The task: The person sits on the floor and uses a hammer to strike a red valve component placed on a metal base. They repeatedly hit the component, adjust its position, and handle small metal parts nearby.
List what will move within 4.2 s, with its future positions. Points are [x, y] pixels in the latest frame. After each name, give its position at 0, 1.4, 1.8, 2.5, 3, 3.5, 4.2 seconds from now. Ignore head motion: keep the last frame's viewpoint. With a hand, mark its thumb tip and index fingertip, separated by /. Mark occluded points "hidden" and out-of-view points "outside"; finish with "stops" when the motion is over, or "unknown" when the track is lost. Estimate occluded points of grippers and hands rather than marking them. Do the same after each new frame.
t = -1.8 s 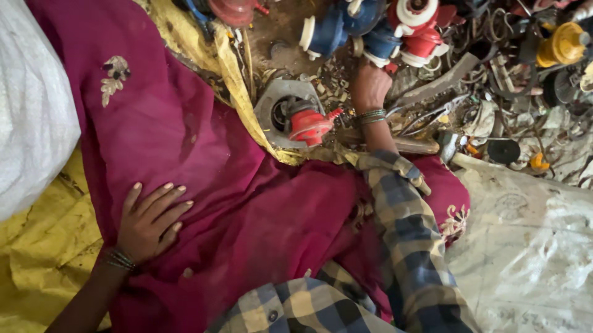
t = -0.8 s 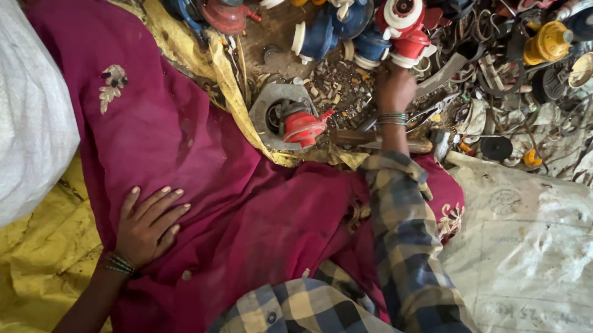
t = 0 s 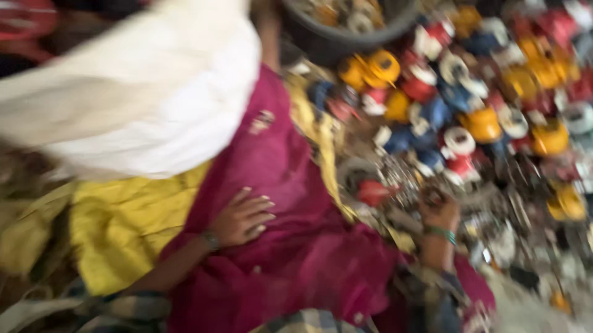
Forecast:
left hand: [262, 226]/[270, 214] [250, 226]/[262, 213] [247, 228]/[260, 216] stops
right hand: [441, 187]/[434, 183] [439, 190]/[439, 185] [410, 190]/[419, 193] [412, 196]/[413, 191] [443, 184]/[441, 179] [459, 183]/[448, 176] [446, 187]/[445, 177]

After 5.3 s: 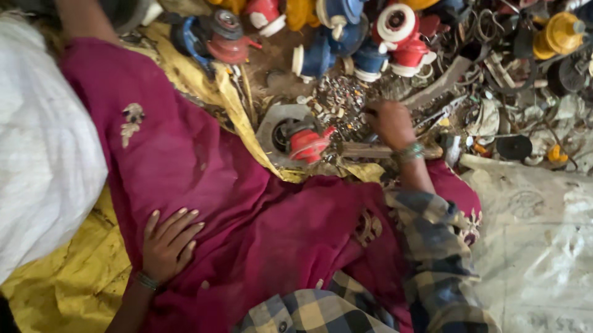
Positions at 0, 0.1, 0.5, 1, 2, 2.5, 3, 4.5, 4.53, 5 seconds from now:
right hand: [363, 116]/[365, 109] [353, 116]/[355, 107] [364, 102]/[362, 98] [342, 112]/[348, 104] [362, 89]/[358, 88] [327, 113]/[331, 109] [327, 114]/[321, 106] [322, 96]/[335, 84] [322, 96]/[334, 83] [361, 79]/[359, 79]

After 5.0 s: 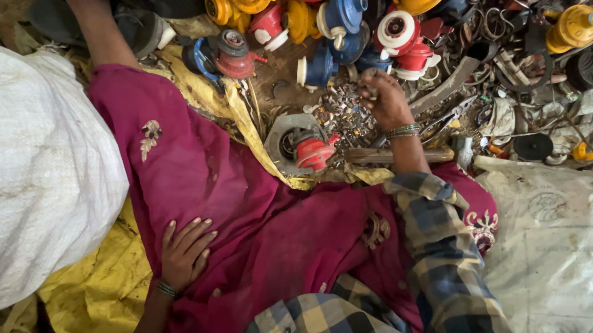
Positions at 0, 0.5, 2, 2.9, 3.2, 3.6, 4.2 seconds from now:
handful of small metal parts: [369, 93] hidden [372, 85] hidden hidden [355, 83] hidden
right hand: [365, 82]/[362, 82] [344, 90]/[347, 83] [367, 76]/[364, 76] [350, 91]/[352, 84] [353, 87]/[353, 81] [354, 81]/[357, 80] [323, 108]/[320, 96]

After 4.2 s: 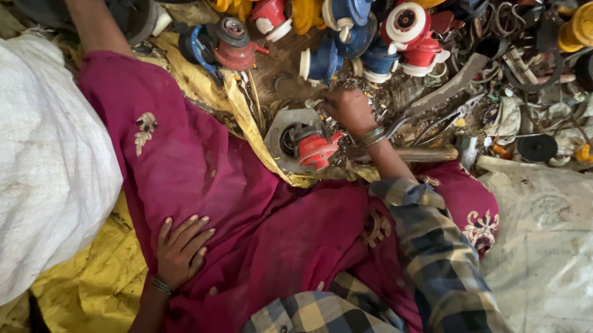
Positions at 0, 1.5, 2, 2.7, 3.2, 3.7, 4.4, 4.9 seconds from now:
red valve component: [315, 149] [315, 149] [315, 149] [315, 149] [323, 127] [315, 140] [286, 130] [297, 129]
wooden-handled hammer: [413, 154] [413, 154] [413, 154] [427, 160] [433, 156] [440, 168] [452, 157] [467, 185]
left hand: [204, 245]/[211, 228] [208, 244]/[209, 231] [208, 235]/[210, 222] [349, 155]/[343, 121] [335, 137]/[346, 113] [324, 144]/[321, 115] [302, 144]/[273, 103] [316, 141]/[280, 106]

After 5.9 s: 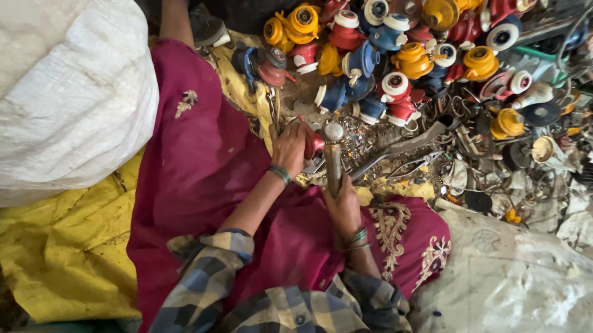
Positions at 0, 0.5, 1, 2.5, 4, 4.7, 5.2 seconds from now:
red valve component: [313, 143] [316, 145] [318, 145] [321, 152] [320, 153] [331, 155] [331, 154]
wooden-handled hammer: [334, 162] [393, 163] [402, 165] [503, 217] [390, 197] [373, 186] [525, 249]
left hand: [304, 158]/[303, 127] [308, 155]/[306, 125] [314, 159]/[303, 122] [313, 164]/[306, 129] [317, 167]/[311, 134] [322, 159]/[321, 131] [325, 169]/[321, 132]
right hand: [325, 187]/[341, 176] [353, 189]/[373, 182] [369, 188]/[378, 181] [539, 227]/[512, 196] [376, 217]/[383, 214] [361, 196]/[370, 192] [423, 209]/[428, 204]

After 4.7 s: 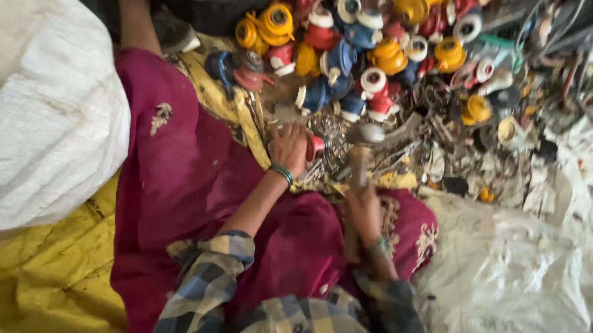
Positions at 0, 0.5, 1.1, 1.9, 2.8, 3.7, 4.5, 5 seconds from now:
red valve component: [314, 146] [315, 143] [314, 145] [303, 143] [307, 148] [302, 145] [307, 142] [307, 143]
wooden-handled hammer: [359, 171] [502, 213] [506, 208] [344, 196] [346, 199] [348, 193] [334, 161] [484, 196]
left hand: [306, 151]/[302, 123] [310, 160]/[302, 124] [312, 164]/[301, 126] [306, 160]/[303, 123] [313, 166]/[313, 125] [304, 167]/[297, 125] stops
right hand: [348, 182]/[357, 177] [408, 188]/[412, 183] [501, 216]/[501, 195] [342, 188]/[336, 196] [346, 189]/[338, 197] [340, 191]/[337, 195] [343, 174]/[350, 172] [476, 197]/[468, 176]

